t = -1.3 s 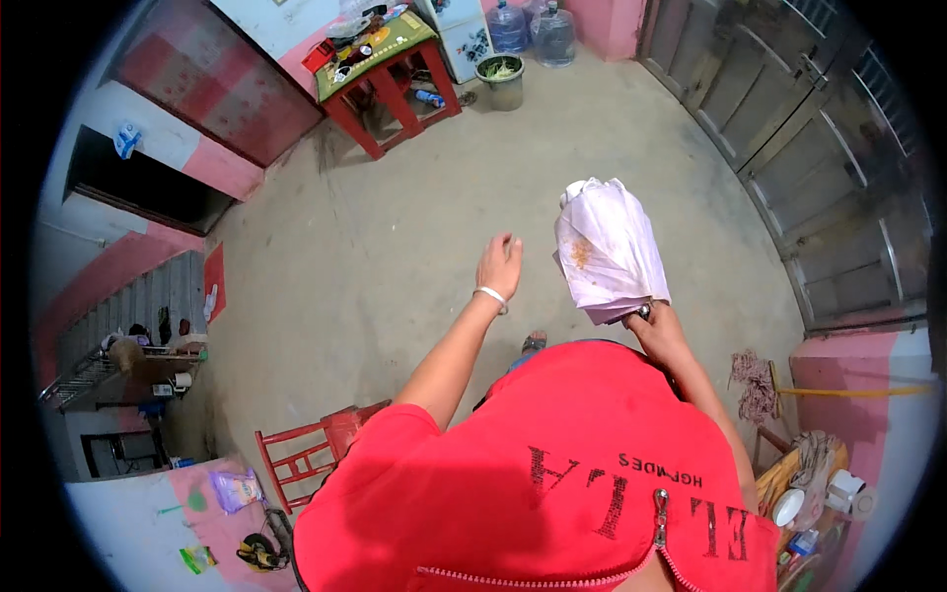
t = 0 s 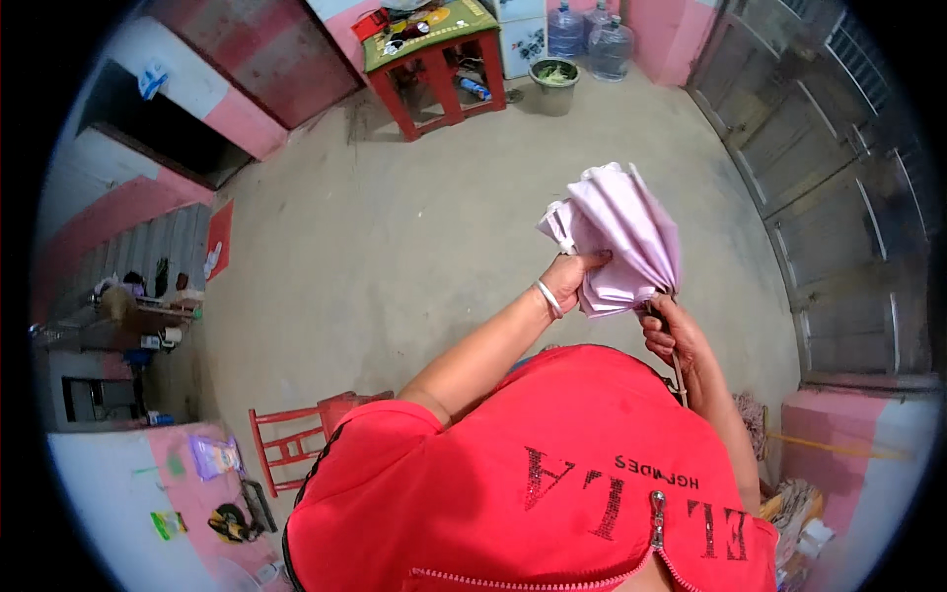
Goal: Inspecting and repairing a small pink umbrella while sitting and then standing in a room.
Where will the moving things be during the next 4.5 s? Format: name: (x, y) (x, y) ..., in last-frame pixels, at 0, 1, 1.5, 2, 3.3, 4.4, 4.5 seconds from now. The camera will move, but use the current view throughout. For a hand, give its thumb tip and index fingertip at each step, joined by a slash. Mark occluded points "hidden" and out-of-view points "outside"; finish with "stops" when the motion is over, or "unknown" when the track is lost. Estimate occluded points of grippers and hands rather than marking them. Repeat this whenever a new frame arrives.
small pink folding umbrella: (621, 244) (633, 253) (612, 305) (568, 296) (524, 314) (517, 356) (521, 353)
left hand: (606, 248)/(613, 243) (543, 359)/(538, 345) (618, 296)/(637, 284) (518, 344)/(521, 337) (476, 402)/(469, 391) (533, 316)/(550, 304) (530, 314)/(544, 304)
right hand: (651, 298)/(648, 308) (642, 315)/(646, 312) (621, 352)/(625, 347) (583, 344)/(584, 337) (560, 365)/(569, 352) (554, 388)/(559, 381) (555, 387)/(559, 380)

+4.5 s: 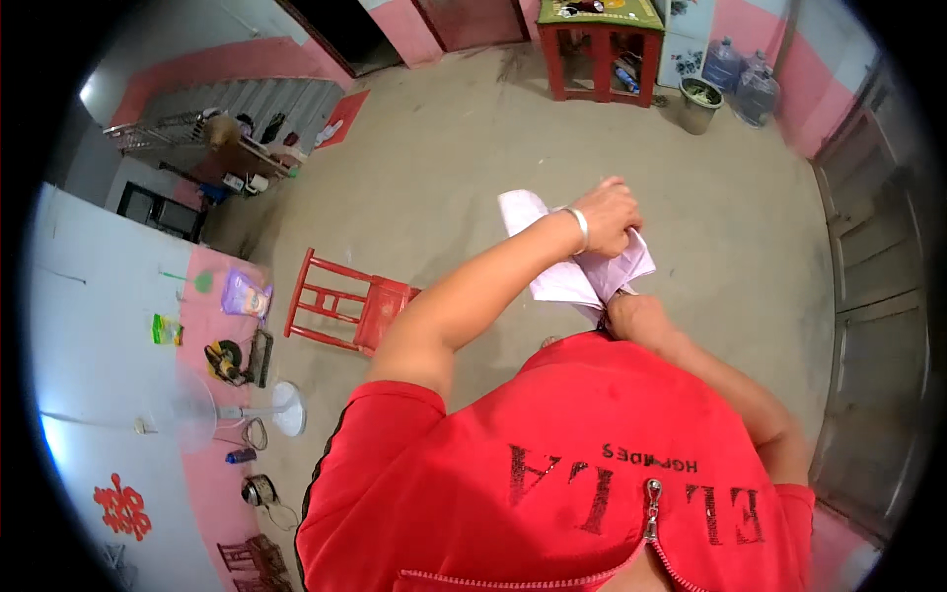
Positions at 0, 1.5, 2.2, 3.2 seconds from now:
small pink folding umbrella: (595, 268) (627, 227) (626, 215) (648, 190)
left hand: (617, 233)/(631, 232) (580, 268)/(568, 247) (585, 284)/(594, 290) (592, 206)/(623, 201)
right hand: (610, 316)/(615, 313) (659, 260)/(662, 275) (675, 259)/(672, 272) (659, 271)/(670, 273)

